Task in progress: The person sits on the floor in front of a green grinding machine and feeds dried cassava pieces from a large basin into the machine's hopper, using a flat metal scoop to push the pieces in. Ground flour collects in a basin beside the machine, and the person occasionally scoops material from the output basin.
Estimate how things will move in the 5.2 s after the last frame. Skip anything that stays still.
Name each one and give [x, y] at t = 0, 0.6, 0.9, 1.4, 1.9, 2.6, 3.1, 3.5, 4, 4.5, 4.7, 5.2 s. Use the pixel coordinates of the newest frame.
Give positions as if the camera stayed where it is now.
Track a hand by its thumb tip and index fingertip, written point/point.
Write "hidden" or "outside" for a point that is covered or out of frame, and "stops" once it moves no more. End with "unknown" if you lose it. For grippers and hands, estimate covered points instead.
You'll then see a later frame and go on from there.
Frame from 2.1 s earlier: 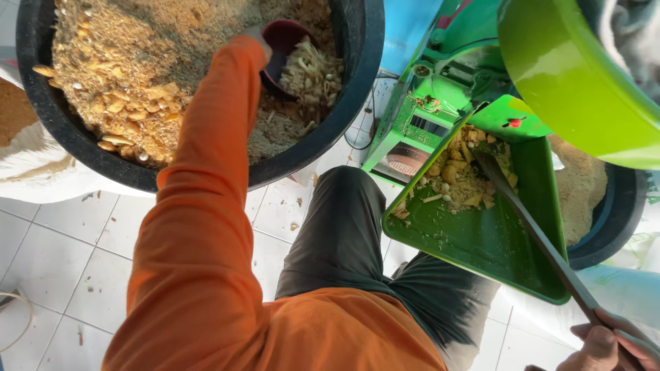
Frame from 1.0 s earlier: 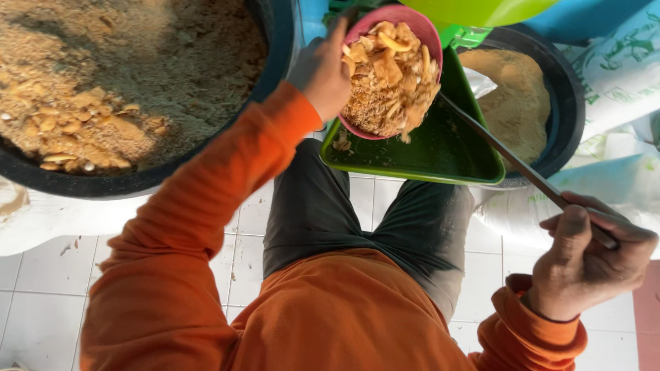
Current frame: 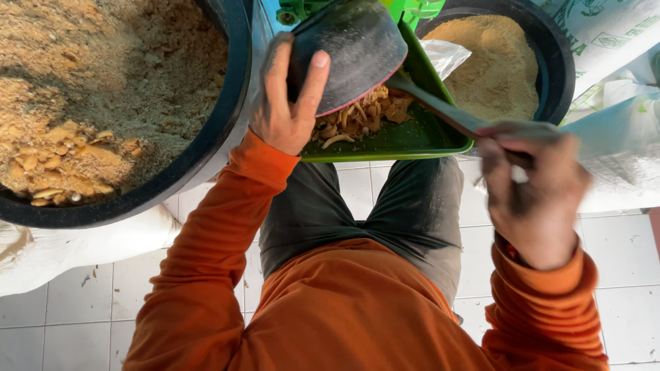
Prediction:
dark red plastic bowl: [346, 56] [252, 44] [174, 48] [194, 77] stops
long flat spatula: [456, 116] [413, 91] [411, 94] [406, 90] [404, 93] [389, 90] [395, 93] [394, 87] [405, 103] [394, 99] [380, 86] [376, 81]
left hand: [295, 81]/[319, 59] [224, 82]/[169, 47] [171, 76]/[149, 78] [288, 81]/[285, 65] [356, 131]/[351, 114] [362, 137]/[353, 120] [366, 136]/[355, 118] [364, 140]/[352, 126] stops
right hand: [479, 137]/[502, 140] [437, 117]/[454, 118] [435, 116]/[452, 116] [434, 113]/[452, 114] [431, 121]/[448, 119] [416, 133]/[429, 135] [423, 145]/[434, 147] [415, 147]/[423, 145] [438, 132]/[454, 128] [411, 124]/[425, 123] [401, 127]/[413, 123] [402, 119]/[415, 120]

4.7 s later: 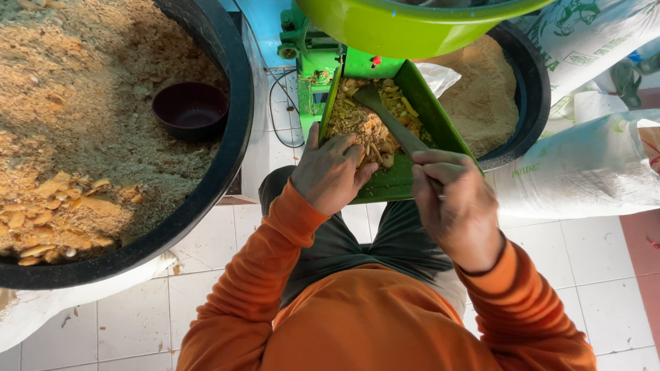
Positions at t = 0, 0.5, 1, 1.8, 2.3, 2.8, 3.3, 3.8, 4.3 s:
long flat spatula: [400, 132] [398, 128] [408, 127] [447, 144] [419, 132] [419, 141] [488, 171] [521, 182] [531, 166]
left hand: [372, 166]/[356, 157] [373, 166]/[356, 157] [372, 163]/[354, 154] [365, 134]/[374, 115] [348, 142]/[358, 132] [330, 127]/[339, 113] [341, 109]/[350, 100] [357, 129]/[378, 116] [420, 118]/[435, 105]
right hand: [421, 169]/[437, 170] [424, 164]/[442, 169] [422, 153]/[435, 159] [465, 173]/[482, 175] [443, 173]/[458, 170] [434, 173]/[451, 169] [550, 218]/[572, 226] [615, 250]/[622, 244] [573, 193]/[571, 197]

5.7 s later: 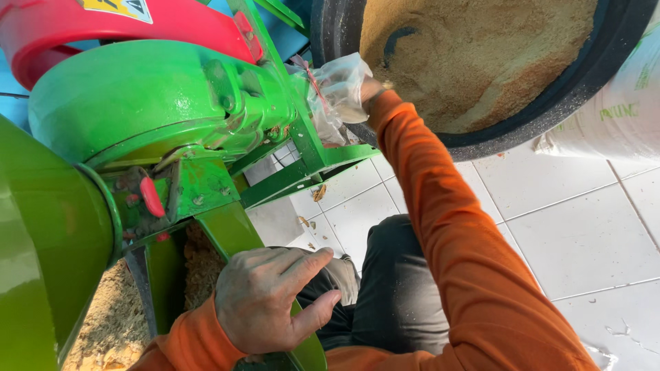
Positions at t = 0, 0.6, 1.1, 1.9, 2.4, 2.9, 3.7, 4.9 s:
long flat spatula: hidden [387, 88] [422, 68] [441, 73] [409, 86] [497, 104] [484, 110] [460, 115]
left hand: [334, 298]/[327, 254] [336, 294]/[329, 253] [340, 289]/[333, 251] [349, 103]/[364, 69] [345, 111]/[365, 82] [353, 95]/[366, 54] [358, 91]/[368, 52] [370, 76]/[370, 68]
right hand: [325, 87]/[315, 73] [381, 62]/[379, 64] [444, 50]/[440, 47] [469, 50]/[460, 47] [412, 66]/[405, 65] [532, 97]/[539, 98] [522, 108]/[539, 114] [510, 123]/[520, 121]

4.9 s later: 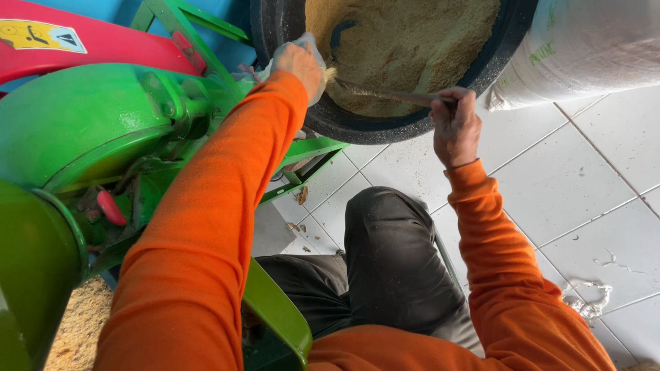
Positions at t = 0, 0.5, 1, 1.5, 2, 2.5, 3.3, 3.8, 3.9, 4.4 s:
long flat spatula: [390, 94] [365, 61] [394, 48] [397, 106] [368, 112] [380, 96] [348, 227] [156, 365] outside [171, 342]
left hand: [307, 76]/[306, 68] [314, 92]/[330, 83] [319, 90]/[319, 84] [328, 93]/[355, 80] [324, 139]/[345, 84] [222, 301]/[205, 269] [213, 322]/[201, 305] [222, 290]/[200, 277] [219, 249]/[208, 239] [206, 194]/[210, 197]
right hand: [434, 91]/[442, 88] [379, 33]/[385, 35] [423, 15]/[430, 14] [417, 105]/[417, 101] [379, 106]/[379, 102] [411, 92]/[412, 89] [467, 282]/[458, 262] outside outside [226, 360]/outside

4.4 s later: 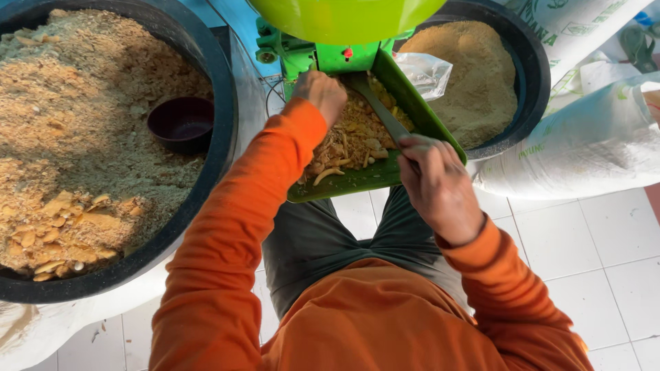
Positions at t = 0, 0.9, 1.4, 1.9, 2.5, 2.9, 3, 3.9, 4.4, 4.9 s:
long flat spatula: [387, 118] [382, 120] [474, 137] [424, 130] [381, 109] [381, 108] [383, 109] [408, 128] [386, 111] [385, 114]
left hand: [328, 97]/[324, 102] [315, 131]/[333, 123] [362, 108]/[387, 93] [333, 154]/[362, 142] [345, 168]/[342, 148] [347, 164]/[343, 146] [347, 165]/[342, 148] [345, 161]/[337, 141] [342, 161]/[335, 143] [340, 161]/[331, 143]
right hand: [401, 158]/[410, 153] [395, 160]/[404, 154] [526, 172]/[551, 175] [448, 163]/[461, 160] [398, 150]/[404, 140] [397, 142]/[399, 133] [406, 144]/[407, 138] [440, 169]/[445, 162] [401, 148]/[404, 139] [402, 153]/[402, 141]

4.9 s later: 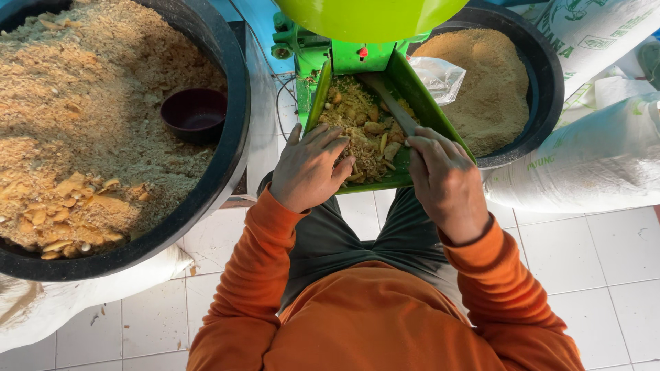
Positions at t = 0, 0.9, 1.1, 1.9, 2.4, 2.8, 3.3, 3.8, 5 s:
long flat spatula: [399, 114] [396, 109] [397, 109] [456, 142] [398, 119] [389, 108] [390, 123] [435, 129] [407, 118]
left hand: [350, 160]/[342, 142] [352, 159]/[343, 143] [352, 160]/[344, 143] [352, 161]/[344, 147] [353, 162]/[342, 153] [352, 161]/[339, 156] [350, 162]/[341, 154] [350, 162]/[341, 152] [350, 162]/[338, 159]
right hand: [414, 154]/[414, 142] [406, 142]/[406, 127] [413, 150]/[413, 135] [495, 181]/[508, 170] [416, 166]/[418, 155] [399, 145]/[397, 128] [418, 165]/[415, 147] [465, 173]/[465, 155] [424, 157]/[421, 140]

